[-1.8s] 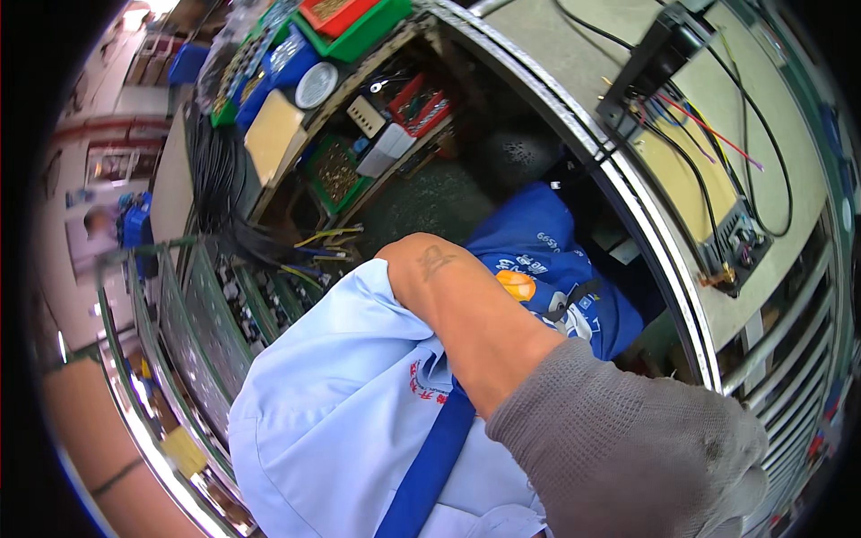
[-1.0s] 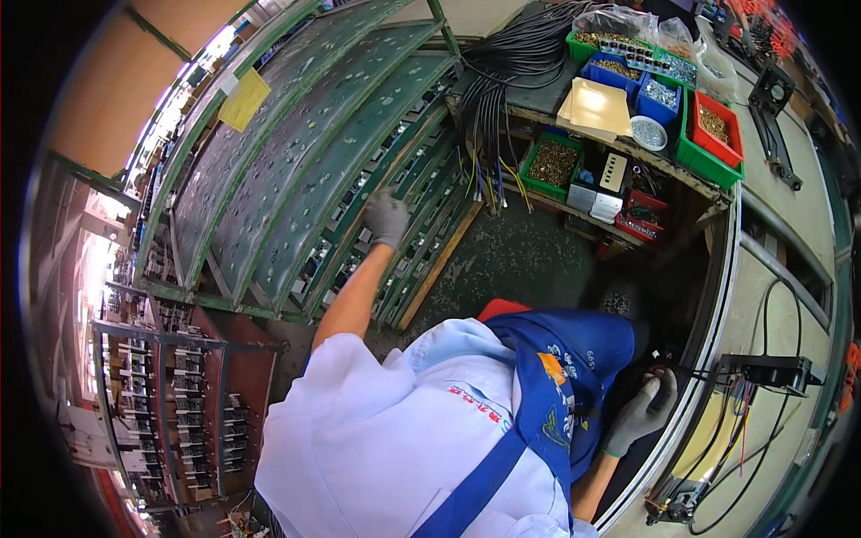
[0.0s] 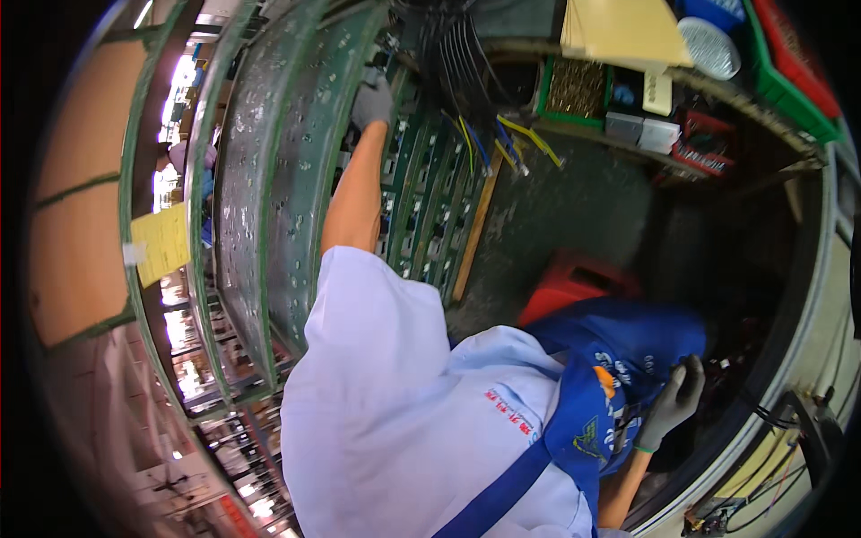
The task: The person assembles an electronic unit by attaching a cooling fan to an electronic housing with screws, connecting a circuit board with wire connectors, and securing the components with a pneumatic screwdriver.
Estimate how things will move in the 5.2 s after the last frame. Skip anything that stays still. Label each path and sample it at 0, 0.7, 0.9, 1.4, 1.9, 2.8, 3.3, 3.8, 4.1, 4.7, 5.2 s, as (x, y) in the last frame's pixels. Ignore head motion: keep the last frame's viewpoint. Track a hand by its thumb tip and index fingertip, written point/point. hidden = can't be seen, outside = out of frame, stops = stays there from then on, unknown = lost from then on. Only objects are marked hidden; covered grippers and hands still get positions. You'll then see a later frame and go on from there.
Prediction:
green circuit board with capacitors: hidden (364, 76) (380, 75) (386, 104) (571, 194) outside outside (754, 507) (771, 503) (783, 488) (777, 497)
red wire with pink connector: (785, 475) (785, 475) (785, 475) (785, 475) (785, 475) (785, 475) (785, 475) (776, 443) (778, 445) (780, 482) (780, 482)
left hand: (382, 78)/(365, 84) (359, 75)/(351, 91) (374, 82)/(365, 93) (380, 125)/(355, 135) (500, 248)/(497, 208) (668, 532)/outside (775, 457)/(791, 465) (768, 432)/(779, 440) (767, 431)/(776, 435) (767, 305)/(784, 298) (689, 158)/(683, 153)
right hand: (684, 368)/(693, 356) (697, 351)/(702, 340) (697, 356)/(702, 345) (671, 367)/(677, 355) (642, 419)/(703, 393) (644, 527)/outside outside (699, 506)/(751, 505) (729, 498)/(768, 500) (758, 492)/(777, 499) outside

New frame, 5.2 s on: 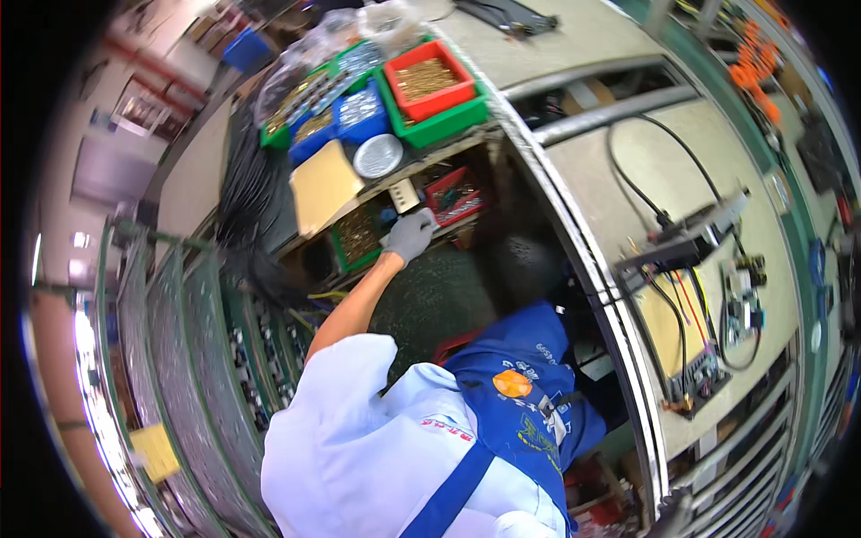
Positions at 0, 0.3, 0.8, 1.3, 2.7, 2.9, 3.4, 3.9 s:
pneumatic screwdriver: hidden hidden outside outside (701, 533) (703, 533) stops
left hand: (429, 226)/(427, 225) (497, 266)/(498, 260) (574, 349)/(579, 342) (606, 411)/(613, 404) (640, 415)/(641, 413) (656, 417)/(655, 418) (641, 412)/(640, 414) (662, 426)/(659, 426)
right hand: (684, 491)/(684, 485) (626, 521)/(621, 524) outside (699, 520)/(706, 523) (709, 507)/(721, 509) (712, 519)/(727, 522) (708, 492)/(716, 494) (716, 520)/(732, 517)

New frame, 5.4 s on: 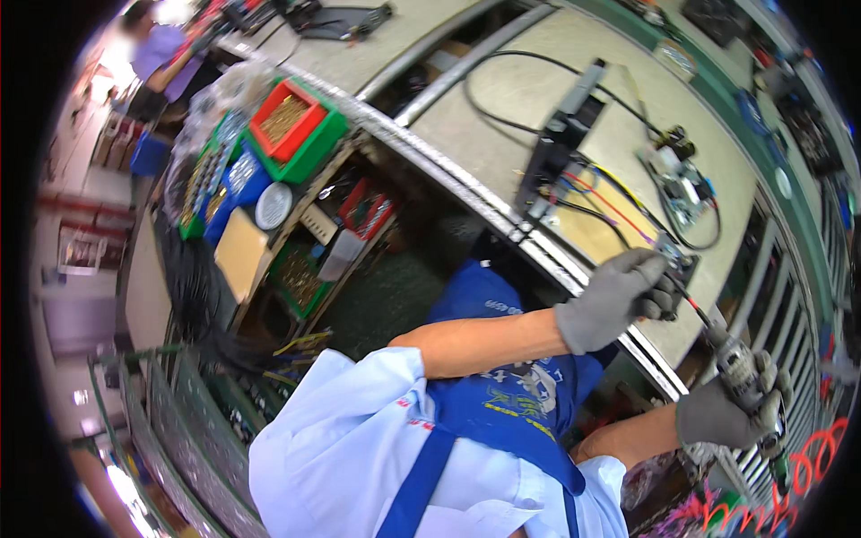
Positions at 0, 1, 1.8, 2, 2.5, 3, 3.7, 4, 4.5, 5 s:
pneumatic screwdriver: (747, 381) (742, 413) (744, 419) (751, 398) (753, 252) (743, 220) (689, 132) (665, 102) (674, 110) (681, 115)
yellow-green ground wire: (618, 186) (618, 186) (637, 165) (613, 188) (607, 175) (608, 176) (597, 173) stops
left hand: (658, 259)/(669, 267) (661, 256)/(665, 259) (619, 172)/(616, 170) (603, 197)/(598, 193) (601, 186)/(593, 189) (600, 190)/(594, 192) (617, 234)/(612, 206) (616, 231)/(613, 207) (614, 263)/(613, 233) (379, 216)/(359, 208)
right hand: (772, 399)/(786, 382) (758, 423)/(779, 410) (758, 427)/(782, 418) (767, 404)/(792, 390) (754, 226)/(771, 220) (736, 191)/(751, 186) (652, 114)/(662, 106) (623, 98)/(631, 89) (633, 103)/(637, 95) (638, 105)/(645, 95)

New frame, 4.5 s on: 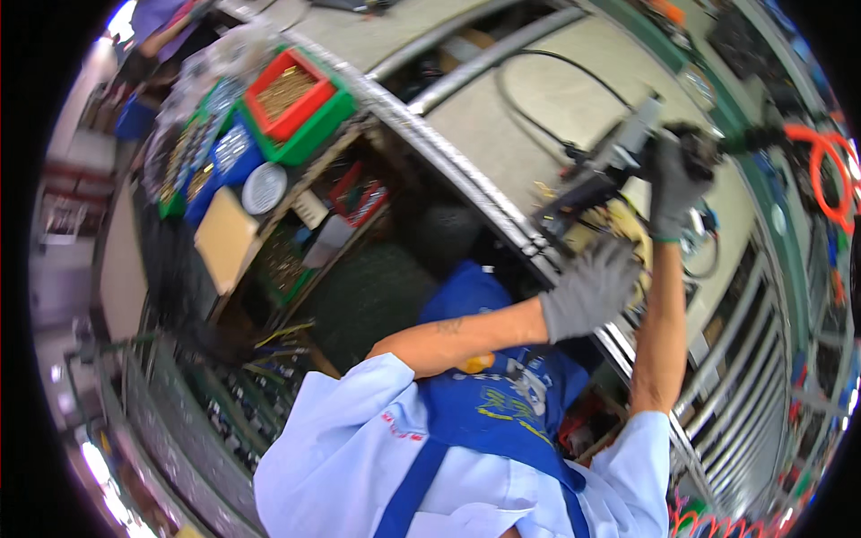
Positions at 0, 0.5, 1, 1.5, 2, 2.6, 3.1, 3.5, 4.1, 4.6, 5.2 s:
pneumatic screwdriver: (702, 148) (710, 156) (700, 152) (692, 142) (696, 145) (696, 148) (703, 149) (690, 133) (734, 386) (681, 473) (671, 472)
green-handled pliers: hidden hidden hidden (558, 274) (596, 235) (600, 233) (602, 234) (596, 226) (361, 224) hidden hidden
left hand: (618, 285)/(621, 256) (370, 205)/(349, 195) (352, 215)/(341, 218) (558, 267)/(566, 291) (600, 210)/(600, 236) (599, 206)/(611, 234) (600, 210)/(613, 230) (603, 207)/(607, 231) (378, 228)/(364, 231) (361, 177)/(346, 181) (364, 192)/(344, 200)
right hand: (663, 133)/(668, 126) (669, 137)/(678, 129) (643, 125)/(655, 119) (653, 129)/(663, 123) (654, 131)/(663, 126) (655, 131)/(661, 128) (660, 131)/(665, 128) (657, 127)/(665, 122) (751, 386)/(760, 364) (684, 459)/(684, 460) (668, 457)/(672, 459)

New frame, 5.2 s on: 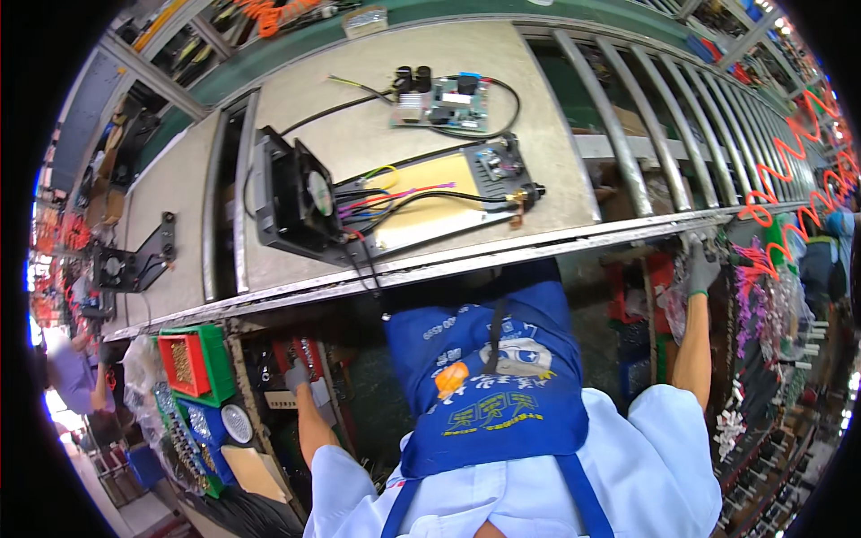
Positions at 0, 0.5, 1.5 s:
green circuit board with capacitors: (440, 102) (440, 102) (421, 101)
red wire with pink connector: (401, 195) (401, 195) (431, 204)
left hand: (297, 355)/(296, 372) (314, 342)/(299, 347) (417, 209)/(401, 188)
right hand: (696, 239)/(701, 235) (681, 254)/(672, 255) (408, 119)/(403, 73)

